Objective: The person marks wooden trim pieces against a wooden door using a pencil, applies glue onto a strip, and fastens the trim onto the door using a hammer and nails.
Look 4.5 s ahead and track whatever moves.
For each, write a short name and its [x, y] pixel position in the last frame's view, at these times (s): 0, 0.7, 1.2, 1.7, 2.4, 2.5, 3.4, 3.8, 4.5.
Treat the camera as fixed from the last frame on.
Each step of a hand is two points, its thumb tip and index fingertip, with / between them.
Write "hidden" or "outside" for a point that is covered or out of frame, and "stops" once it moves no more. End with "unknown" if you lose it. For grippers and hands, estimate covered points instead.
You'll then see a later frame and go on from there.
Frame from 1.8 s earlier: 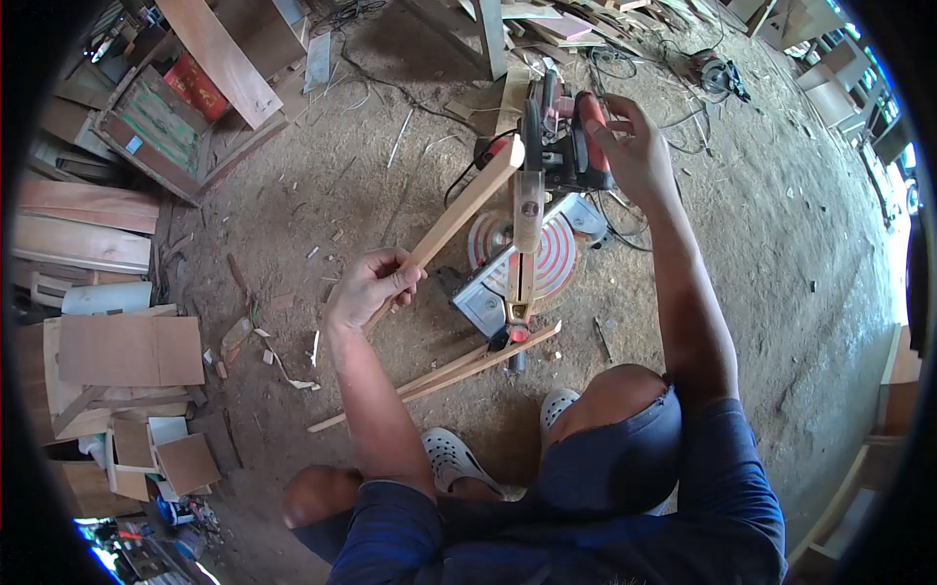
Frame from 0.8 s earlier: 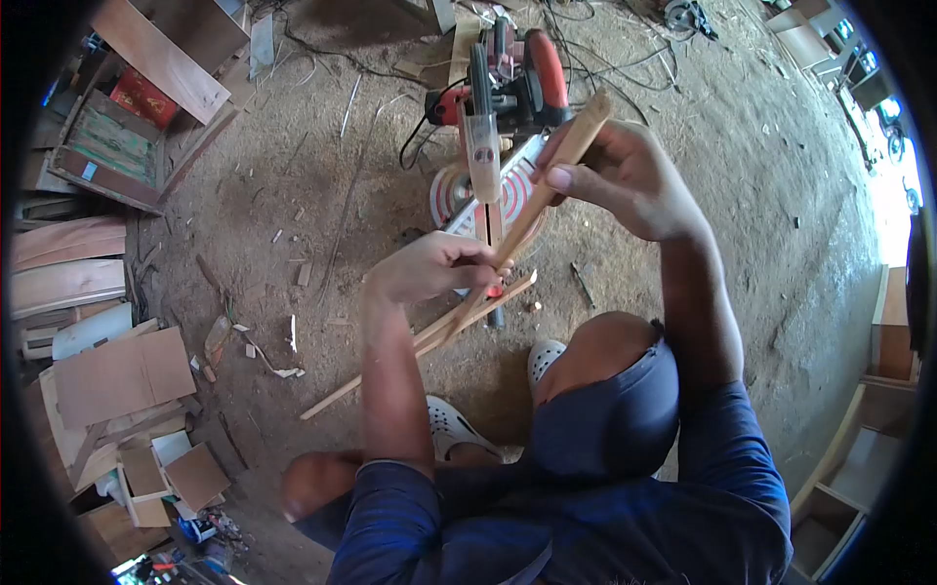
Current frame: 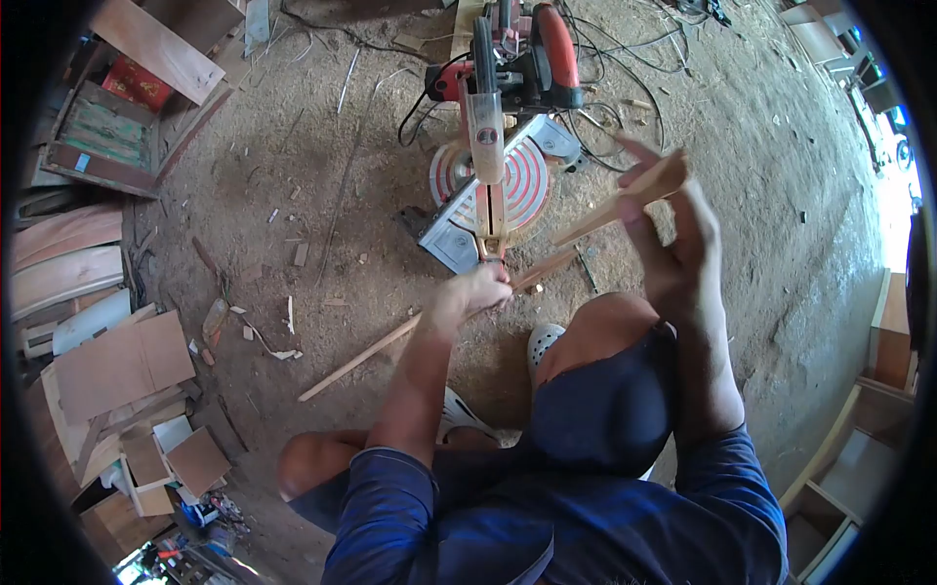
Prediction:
mitered wooden trim strip: [615, 208] [551, 174] [302, 299] [369, 257] [296, 257] [225, 276] hidden hidden hidden
mitered wooden trim strip: [524, 278] [525, 161] [265, 319] [352, 261] [285, 275] [223, 304] hidden hidden hidden
dark green pencil: [586, 269] [586, 269] [583, 261] [612, 180] hidden hidden hidden hidden hidden
left hand: [503, 298]/[507, 297] [569, 242]/[561, 217] [349, 309]/[332, 301] [406, 263]/[403, 274] [271, 256]/[293, 246] [151, 309]/[200, 267] unknown
right hand: [621, 205]/[628, 172] [616, 196]/[615, 181] [590, 270]/[594, 270] [647, 253]/[610, 240] [396, 382]/[425, 355] [352, 473]/[394, 436] unknown

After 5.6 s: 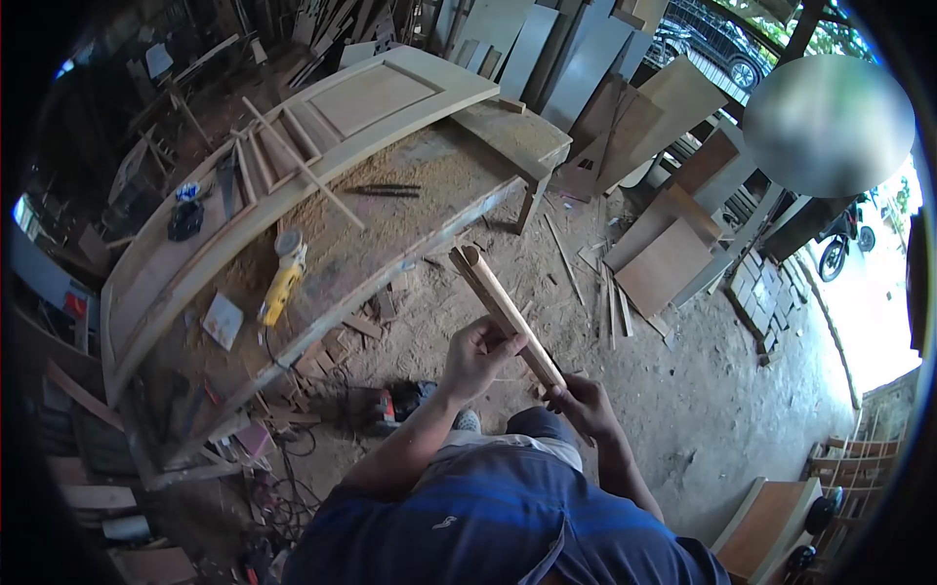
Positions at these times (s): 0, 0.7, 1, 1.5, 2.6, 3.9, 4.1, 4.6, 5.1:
mitered wooden trim strip: [520, 328] [565, 113] [500, 124] [422, 117] [393, 124] stops
mitered wooden trim strip: [508, 331] [402, 178] [353, 158] [345, 137] stops
left hand: [520, 339]/[519, 333] [380, 160]/[379, 170] [343, 154]/[347, 157] [345, 148]/[346, 151] [374, 123]/[372, 117] stops
right hand: [553, 388]/[547, 394] [553, 124]/[552, 130] [494, 104]/[495, 113] [417, 91]/[421, 99] [420, 100]/[415, 96] stops

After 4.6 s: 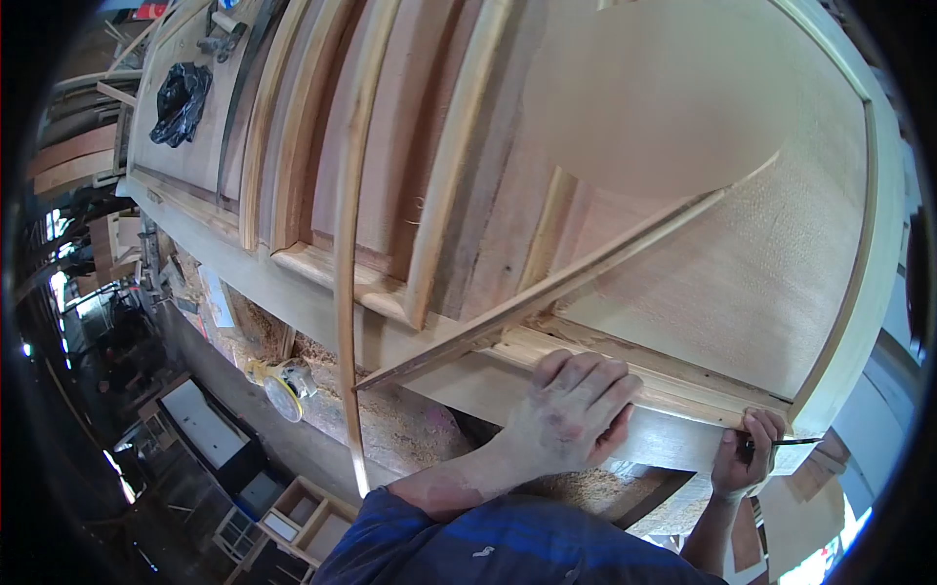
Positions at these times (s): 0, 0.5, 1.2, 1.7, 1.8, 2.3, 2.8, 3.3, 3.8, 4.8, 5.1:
mitered wooden trim strip: [647, 392] [654, 395] [687, 400] [680, 396] [679, 396] [687, 384] [683, 373] [670, 374] stops
dark green pencil: [794, 442] [789, 449] [751, 428] [730, 415] [730, 414] [757, 393] [792, 395] [669, 412] [490, 405] [513, 382] [514, 384]
left hand: [623, 408]/[637, 381] [619, 413]/[633, 380] [625, 411]/[634, 387] [623, 409]/[622, 381] [626, 409]/[623, 382] [629, 417]/[638, 389] [622, 424]/[630, 405] [423, 529]/[413, 522] [233, 395]/[233, 382] [220, 17]/[209, 8] [237, 17]/outside
right hand: [734, 432]/[749, 418] [734, 429]/[749, 417] [744, 441]/[760, 434] [739, 438]/[756, 427] [739, 438]/[756, 427] [742, 446]/[757, 439] [731, 444]/[750, 439] [604, 495]/[618, 485] [459, 484]/[473, 479] [451, 395]/[492, 422] [453, 394]/[496, 418]

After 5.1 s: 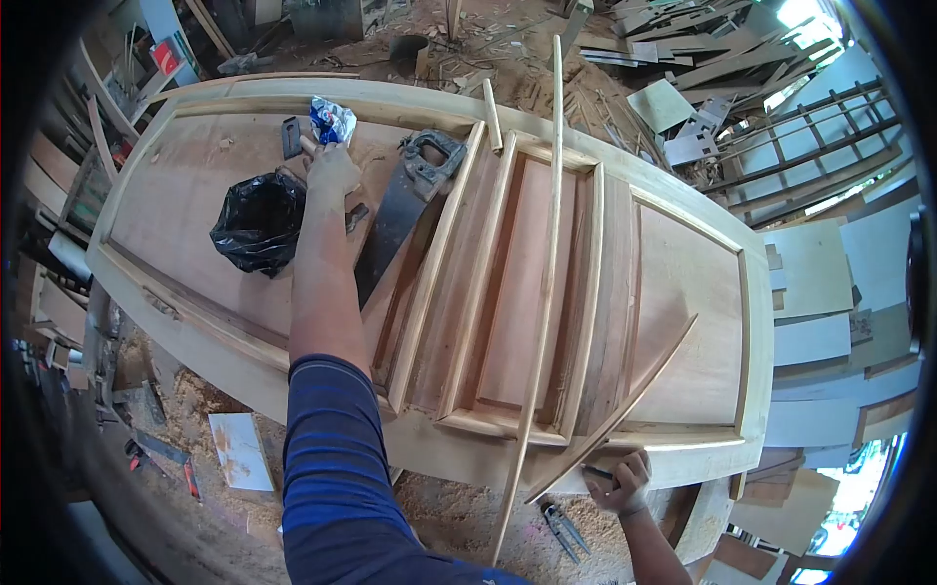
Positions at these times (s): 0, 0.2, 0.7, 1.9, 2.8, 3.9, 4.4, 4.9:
blue and white glue pouch: [332, 121] [341, 128] [366, 173] [384, 210] [680, 470] stops
dark-handled hammer: [354, 216] [354, 216] [354, 216] hidden [340, 229] [601, 517] [607, 539] [614, 538]
black plastic bag of nails: [261, 221] [261, 221] [261, 221] [261, 221] [261, 221] [259, 225] [350, 287] [507, 482]
left hand: [352, 167]/[344, 142] [355, 169]/[352, 156] [344, 183]/[360, 157] [380, 194]/[378, 198] [356, 247]/[344, 213] [306, 268]/[279, 226] [376, 314]/[362, 296] [548, 525]/[543, 518]
right hand: [587, 480]/[615, 479] [585, 479]/[615, 480] [585, 481]/[617, 483] [599, 485]/[629, 488] [686, 460]/[697, 448] [598, 529]/[609, 530] [607, 554]/[612, 556] [612, 552]/[620, 551]

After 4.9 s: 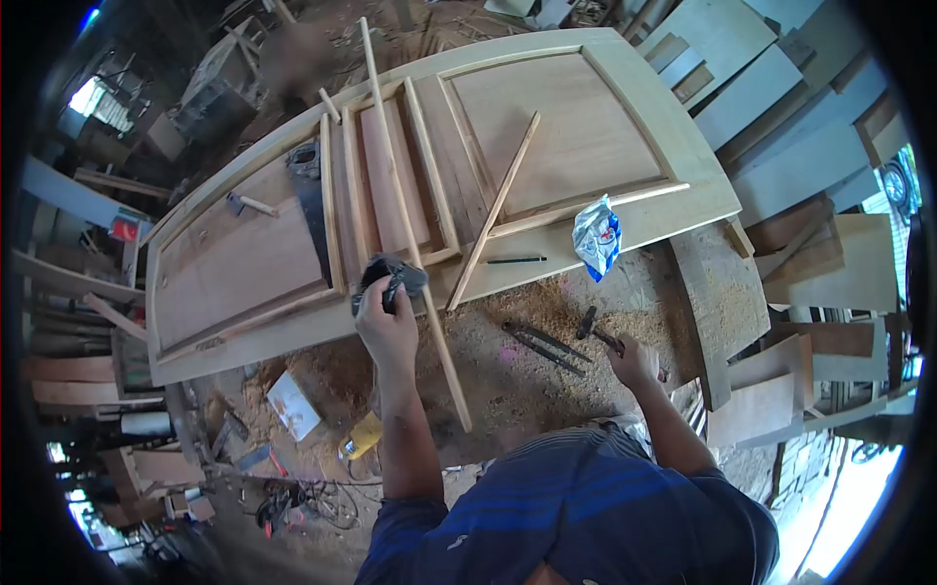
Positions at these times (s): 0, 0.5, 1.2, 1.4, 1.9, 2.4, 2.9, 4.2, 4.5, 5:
dark-handled hammer: [603, 336] [625, 333] hidden hidden hidden hidden hidden [662, 347] stops
black plastic bag of nails: [388, 282] [570, 303] [569, 322] [567, 323] [569, 322] [568, 335] [578, 334] stops
long black pincers: [545, 345] [545, 345] hidden hidden hidden hidden hidden hidden [562, 366] [622, 385]
small nail: hidden hidden hidden hidden hidden hidden [579, 335] [552, 335] hidden hidden
left hand: [398, 286]/[389, 279] [579, 329]/[580, 314] [599, 380]/[581, 361] [586, 377]/[572, 363] [558, 348]/[560, 329] [568, 357]/[561, 330] [579, 345]/[573, 335] [549, 334]/[548, 326] [566, 324]/[565, 315] [555, 326]/[554, 321]
right hand: [606, 350]/[618, 347] [626, 347]/[631, 334] [578, 324]/[571, 319] [575, 327]/[568, 320] [585, 326]/[580, 317] [585, 322]/[580, 316] [582, 337]/[577, 332] [606, 383]/[611, 362] [582, 385]/[582, 358] [658, 415]/[650, 410]

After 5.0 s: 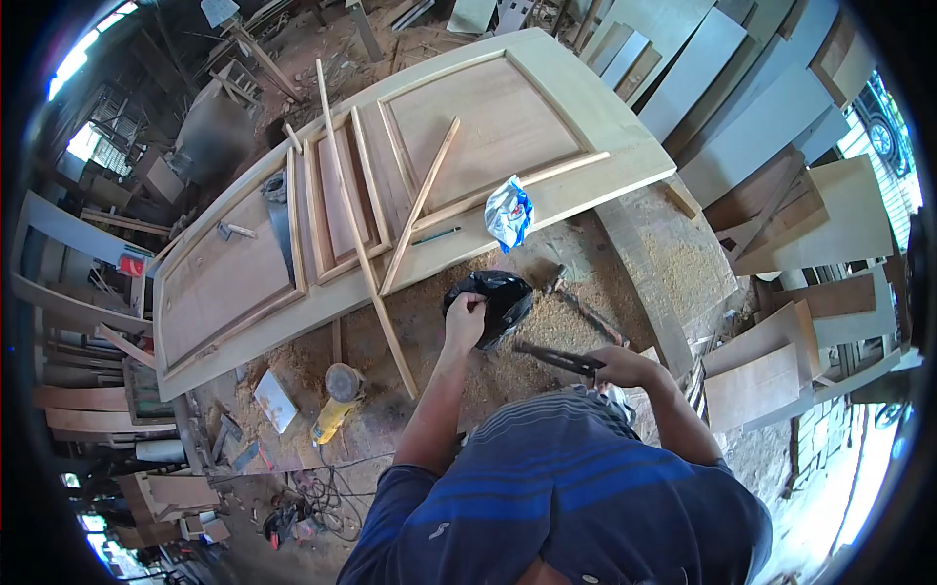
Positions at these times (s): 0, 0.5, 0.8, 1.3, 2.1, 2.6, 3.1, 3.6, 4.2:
long black pincers: [562, 358] [547, 314] [524, 334] [529, 334] [529, 341] [528, 342] [529, 335] [549, 318] [548, 316]
small nail: hidden hidden [470, 292] [477, 307] [495, 311] [499, 308] hidden hidden hidden
left hand: [481, 303]/[481, 299] [472, 300]/[472, 292] [457, 296]/[458, 285] [467, 301]/[467, 291] [486, 309]/[487, 300] [494, 307]/[493, 296] [485, 290]/[486, 287] [420, 253]/[416, 255] [487, 310]/[491, 297]
right hand: [591, 381]/[584, 378] [558, 350]/[549, 326] [546, 365]/[530, 342] [551, 366]/[539, 343] [530, 363]/[532, 371] [521, 373]/[548, 378] [527, 363]/[546, 370] [540, 348]/[548, 360] [543, 339]/[547, 354]

